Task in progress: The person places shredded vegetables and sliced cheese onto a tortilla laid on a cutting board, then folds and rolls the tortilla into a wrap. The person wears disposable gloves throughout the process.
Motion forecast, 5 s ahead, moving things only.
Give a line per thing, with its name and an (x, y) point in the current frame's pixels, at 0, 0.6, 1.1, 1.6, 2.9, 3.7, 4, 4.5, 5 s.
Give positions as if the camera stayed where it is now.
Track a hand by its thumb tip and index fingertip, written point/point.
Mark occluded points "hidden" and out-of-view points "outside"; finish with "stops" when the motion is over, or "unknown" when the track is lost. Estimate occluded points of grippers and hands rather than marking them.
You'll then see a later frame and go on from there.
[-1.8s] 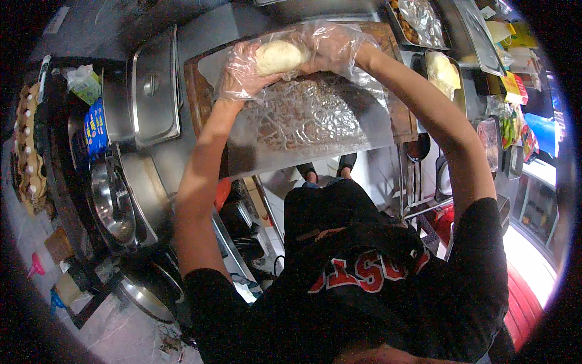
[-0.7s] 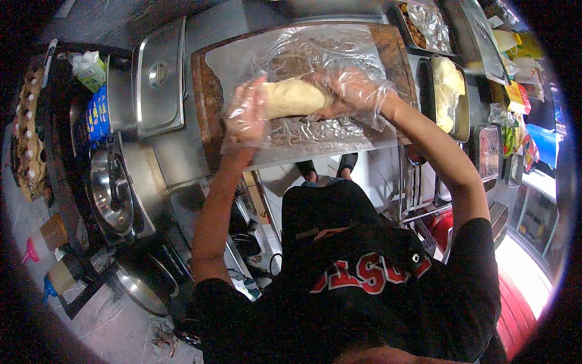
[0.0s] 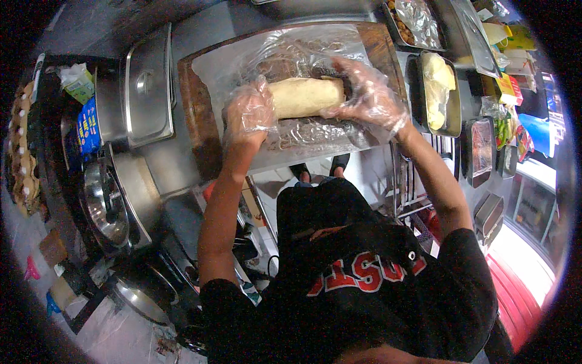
rolled tortilla wrap: (303, 97) (300, 96) (298, 97) (294, 99) (287, 116) (284, 115) (287, 111) (301, 107) (301, 107)
translucent wrapping sheet: (293, 84) (293, 84) (293, 84) (293, 84) (293, 84) (284, 88) (285, 75) (292, 73) (293, 72)
left hand: (264, 86)/(258, 92) (262, 85)/(255, 102) (274, 87)/(275, 78) (276, 91)/(275, 81) (262, 139)/(251, 122) (279, 150)/(282, 140) (279, 119)/(276, 113) (280, 120)/(276, 117) (279, 117)/(272, 111)
right hand: (327, 113)/(331, 58) (317, 117)/(315, 71) (315, 117)/(309, 72) (310, 116)/(294, 75) (299, 136)/(274, 102) (297, 120)/(278, 94) (297, 121)/(284, 90) (391, 108)/(392, 98) (377, 107)/(378, 87)

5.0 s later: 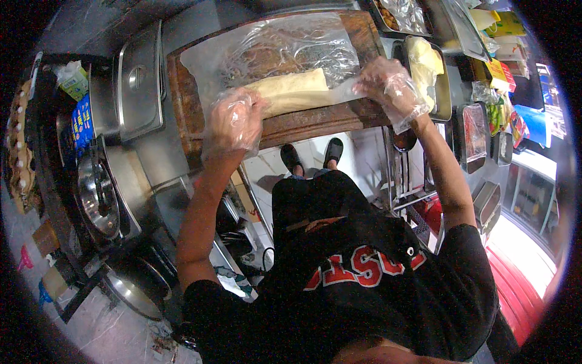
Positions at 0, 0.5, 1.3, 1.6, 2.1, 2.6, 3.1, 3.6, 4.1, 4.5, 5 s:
rolled tortilla wrap: (285, 92) (285, 93) (271, 98) (277, 97) (278, 97) (278, 87) (271, 83) (273, 64) (265, 67) (258, 69) (261, 81)
translucent wrapping sheet: (277, 62) (274, 63) (271, 66) (271, 63) (272, 61) (270, 57) (268, 55) (269, 46) (266, 45) (261, 47) (268, 54)
left hand: (263, 103)/(256, 99) (261, 103)/(254, 99) (301, 133)/(274, 96) (310, 127)/(297, 88) (293, 112)/(282, 80) (295, 101)/(277, 63) (289, 95)/(272, 62) (289, 77)/(268, 57) (283, 70)/(261, 58) (209, 61)/(191, 48) (256, 99)/(246, 69)
right hand: (361, 90)/(361, 71) (286, 135)/(278, 101) (283, 116)/(262, 79) (315, 102)/(300, 62) (305, 109)/(291, 79) (302, 89)/(284, 66) (313, 89)/(293, 78) (306, 79)/(311, 70) (288, 77)/(267, 44) (284, 60)/(267, 48) (285, 88)/(266, 63)

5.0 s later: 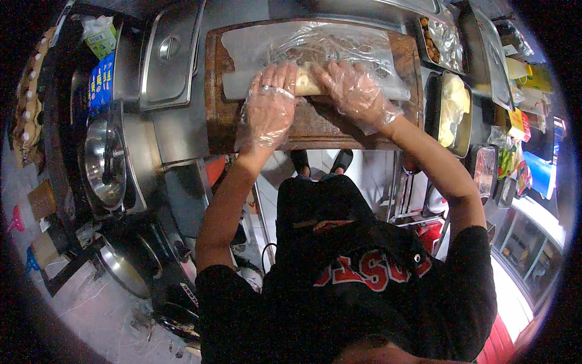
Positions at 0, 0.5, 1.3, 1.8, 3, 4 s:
rolled tortilla wrap: (302, 80) (306, 87) (306, 84) (309, 86) stops
translucent wrapping sheet: (311, 55) (315, 57) (316, 55) (318, 55) (316, 54) (325, 53)
left hand: (294, 97)/(292, 65) (255, 102)/(254, 85) (259, 82)/(252, 80) (273, 97)/(268, 80) (261, 82)/(248, 74) (276, 81)/(280, 72)
right hand: (324, 94)/(312, 65) (312, 101)/(294, 68) (309, 105)/(296, 66) (311, 98)/(295, 69) (308, 105)/(294, 69) (312, 106)/(298, 70)

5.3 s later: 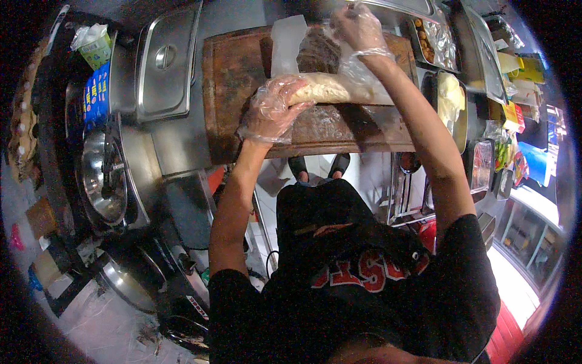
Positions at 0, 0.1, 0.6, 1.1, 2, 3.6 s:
rolled tortilla wrap: (314, 89) (319, 89) (318, 89) (317, 89) (324, 88) (328, 91)
translucent wrapping sheet: (326, 58) (329, 57) (330, 57) (333, 63) (342, 63) (348, 69)
right hand: (342, 9)/(346, 13) (333, 21)/(334, 24) (297, 21)/(298, 21) (318, 52)/(323, 47) (312, 29)/(325, 30) (376, 118)/(378, 107)

